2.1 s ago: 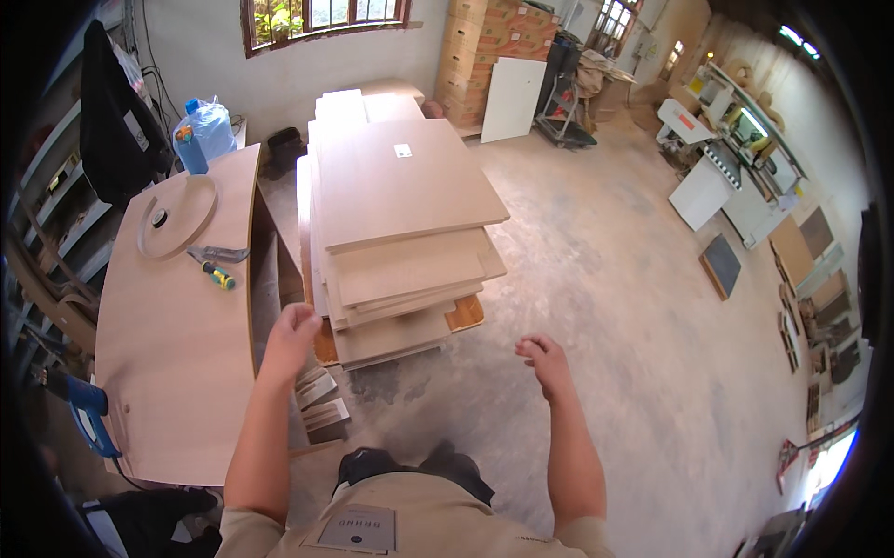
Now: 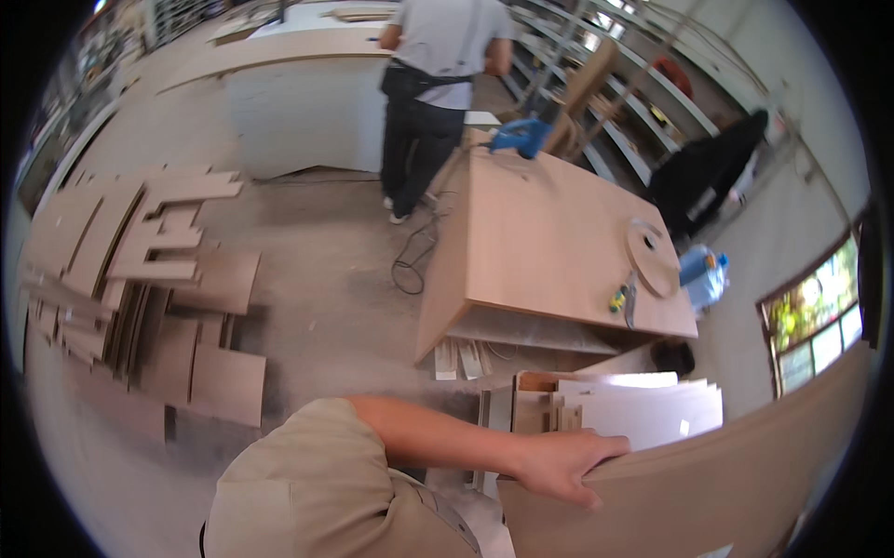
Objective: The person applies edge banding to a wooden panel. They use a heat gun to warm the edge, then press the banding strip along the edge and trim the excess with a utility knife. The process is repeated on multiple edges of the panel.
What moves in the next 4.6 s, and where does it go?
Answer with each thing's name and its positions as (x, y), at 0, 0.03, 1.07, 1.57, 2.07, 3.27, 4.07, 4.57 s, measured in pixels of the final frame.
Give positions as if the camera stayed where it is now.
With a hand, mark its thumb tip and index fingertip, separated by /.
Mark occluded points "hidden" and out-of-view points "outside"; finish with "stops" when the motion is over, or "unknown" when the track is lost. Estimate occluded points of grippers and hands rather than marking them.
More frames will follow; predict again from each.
bunch of brown wooden panels with white label: (712, 495) (717, 486) outside outside outside (137, 19) (143, 24) outside
right hand: (687, 469)/(687, 456) (690, 464)/(691, 451) (680, 37)/(685, 37) outside outside outside (172, 7)/(181, 2) outside

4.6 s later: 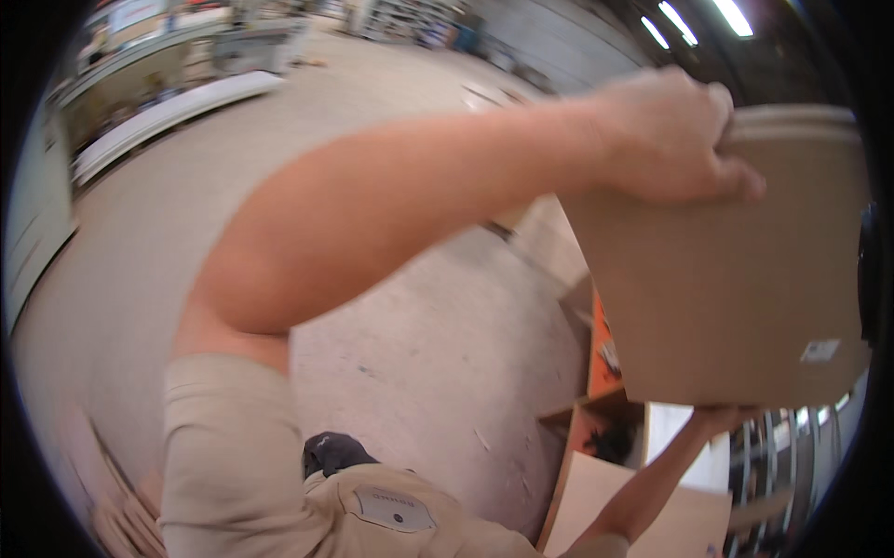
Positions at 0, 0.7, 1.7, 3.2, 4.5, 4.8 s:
bunch of brown wooden panels with white label: (726, 272) (767, 323) (787, 362) (698, 399) (715, 394) (715, 394)
left hand: (751, 194)/(694, 130) (749, 195)/(746, 198) (771, 274)/(767, 286) (694, 357)/(683, 363) (661, 343)/(663, 343) (551, 384)/(557, 386)
right hand: (756, 391)/(762, 388) (787, 389)/(788, 391) (820, 389)/(819, 404) (707, 437)/(702, 452) (616, 387)/(627, 400) (684, 279)/(737, 248)

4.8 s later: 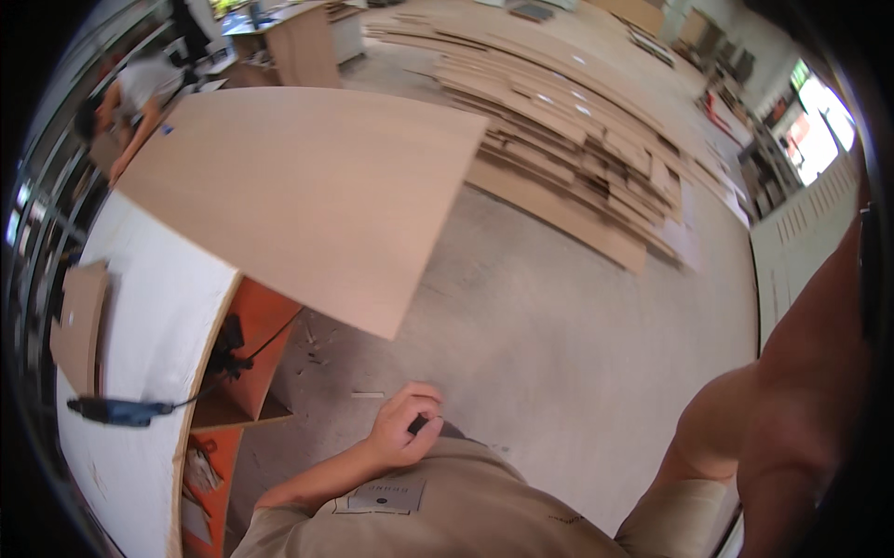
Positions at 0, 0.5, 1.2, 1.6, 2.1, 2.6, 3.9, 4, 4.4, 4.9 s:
left hand: (434, 421)/(431, 416) (531, 298)/(530, 299) (498, 338)/(493, 345) (467, 266)/(469, 273) (444, 205)/(447, 212) (465, 224)/(470, 230) (336, 150)/(339, 157) (324, 150)/(325, 157) (293, 104)/(295, 110) (314, 32)/(313, 33)

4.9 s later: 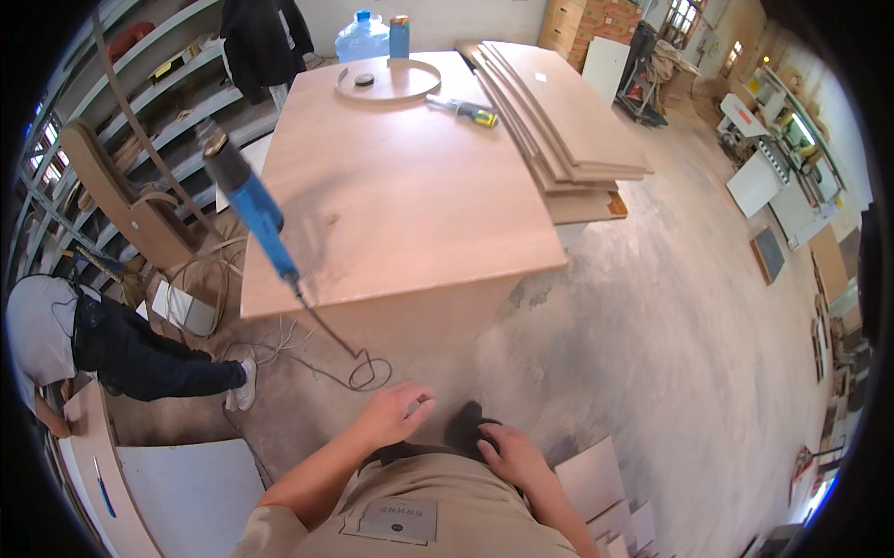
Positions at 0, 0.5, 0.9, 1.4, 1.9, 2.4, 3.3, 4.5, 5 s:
long curled edge banding strip: (388, 102) (388, 102) (388, 102) (415, 113) (413, 121) (422, 144) (459, 178) (453, 139) (478, 157)
gray utility knife: (461, 105) (461, 105) (461, 105) (455, 108) (478, 103) (516, 79) (532, 170) (477, 201) (456, 191)
left hand: (432, 408)/(430, 399) (449, 223)/(446, 219) (412, 109)/(406, 106) (409, 118)/(405, 118) (397, 128)/(395, 127) (401, 157)/(412, 144) (406, 151)/(422, 142) (484, 268)/(478, 263) (462, 250)/(468, 263)
right hand: (480, 445)/(482, 428) (577, 251)/(571, 241) (491, 120)/(484, 108) (472, 122)/(463, 115) (481, 118)/(488, 122) (512, 98)/(507, 105) (535, 214)/(530, 213) (491, 216)/(478, 222) (465, 206)/(458, 210)

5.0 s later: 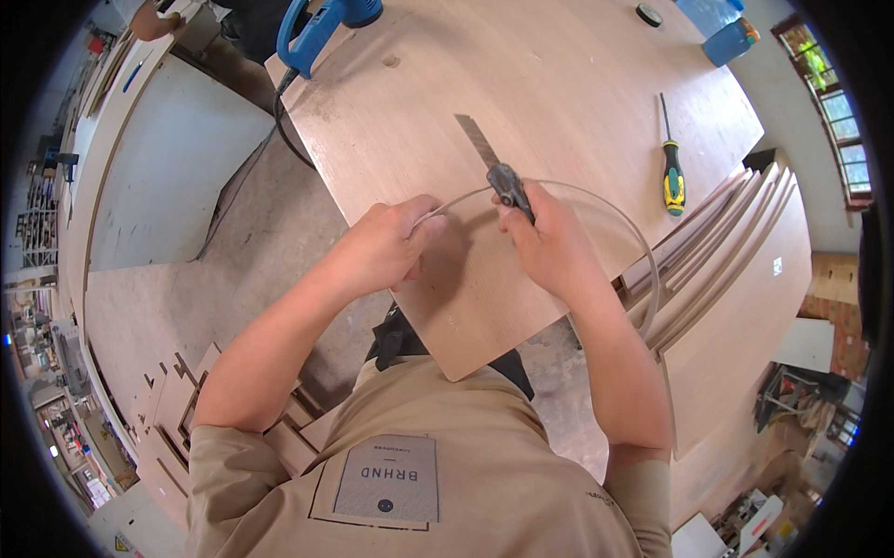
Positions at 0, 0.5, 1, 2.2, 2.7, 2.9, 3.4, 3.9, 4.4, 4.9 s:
long curled edge banding strip: (603, 199) (601, 199) (615, 215) (609, 169) (649, 121) (634, 92) (596, 92) (641, 176) (621, 87) (656, 79)
gray utility knife: (506, 184) (492, 175) (487, 172) (458, 233) stops
left hand: (433, 229)/(427, 245) (414, 215)/(424, 221) (447, 211)/(437, 217) (428, 206)/(410, 228) (436, 227)/(407, 219) (429, 229)/(410, 213) (436, 225)/(409, 218) (436, 219)/(412, 215) stops
right hand: (507, 209)/(503, 202) (505, 199)/(506, 192) (503, 194)/(508, 182) (483, 280)/(490, 253) (483, 280)/(489, 268) (483, 280)/(491, 267) (475, 275)/(495, 261) (471, 278)/(491, 264) (485, 279)/(492, 262) (487, 281)/(490, 265)

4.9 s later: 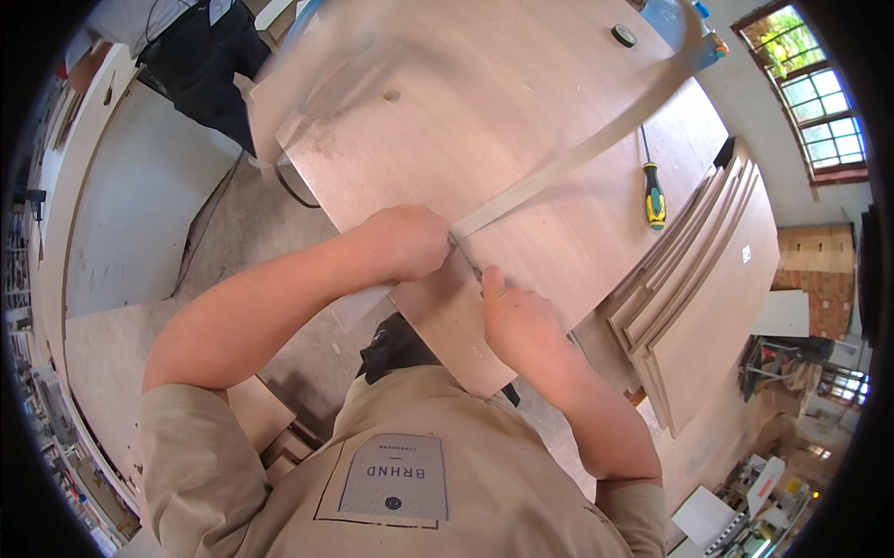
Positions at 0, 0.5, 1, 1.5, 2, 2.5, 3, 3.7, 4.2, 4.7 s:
long curled edge banding strip: (643, 112) (667, 179) (641, 130) (623, 126) outside (694, 73) (738, 40) (692, 32) (642, 63) (648, 85)
gray utility knife: (476, 272) (485, 276) (488, 281) (548, 263) (573, 157) (590, 133) stops
yellow and green screwdriver: (652, 187) (652, 187) (652, 187) (652, 187) (652, 187) (652, 187) (652, 187) (652, 187) (652, 187) (662, 158)
short piece of edge banding: hidden hidden hidden hidden hidden hidden hidden (401, 285) (387, 283) (510, 157)
left hand: (441, 252)/(422, 252) (444, 250)/(424, 250) (450, 246)/(427, 243) (441, 217)/(422, 239) (413, 206)/(403, 233) (455, 220)/(441, 235) (456, 206)/(448, 228) (450, 180)/(450, 194) (431, 188)/(432, 199) (518, 179)/(497, 162)
right hand: (496, 306)/(497, 290) (504, 310)/(507, 290) (504, 312)/(508, 297) (538, 269)/(538, 281) (573, 146)/(590, 148) (521, 71)/(508, 103) (552, 94)/(513, 124) (668, 151)/(650, 158) (681, 140)/(677, 154) (644, 187)/(658, 175)

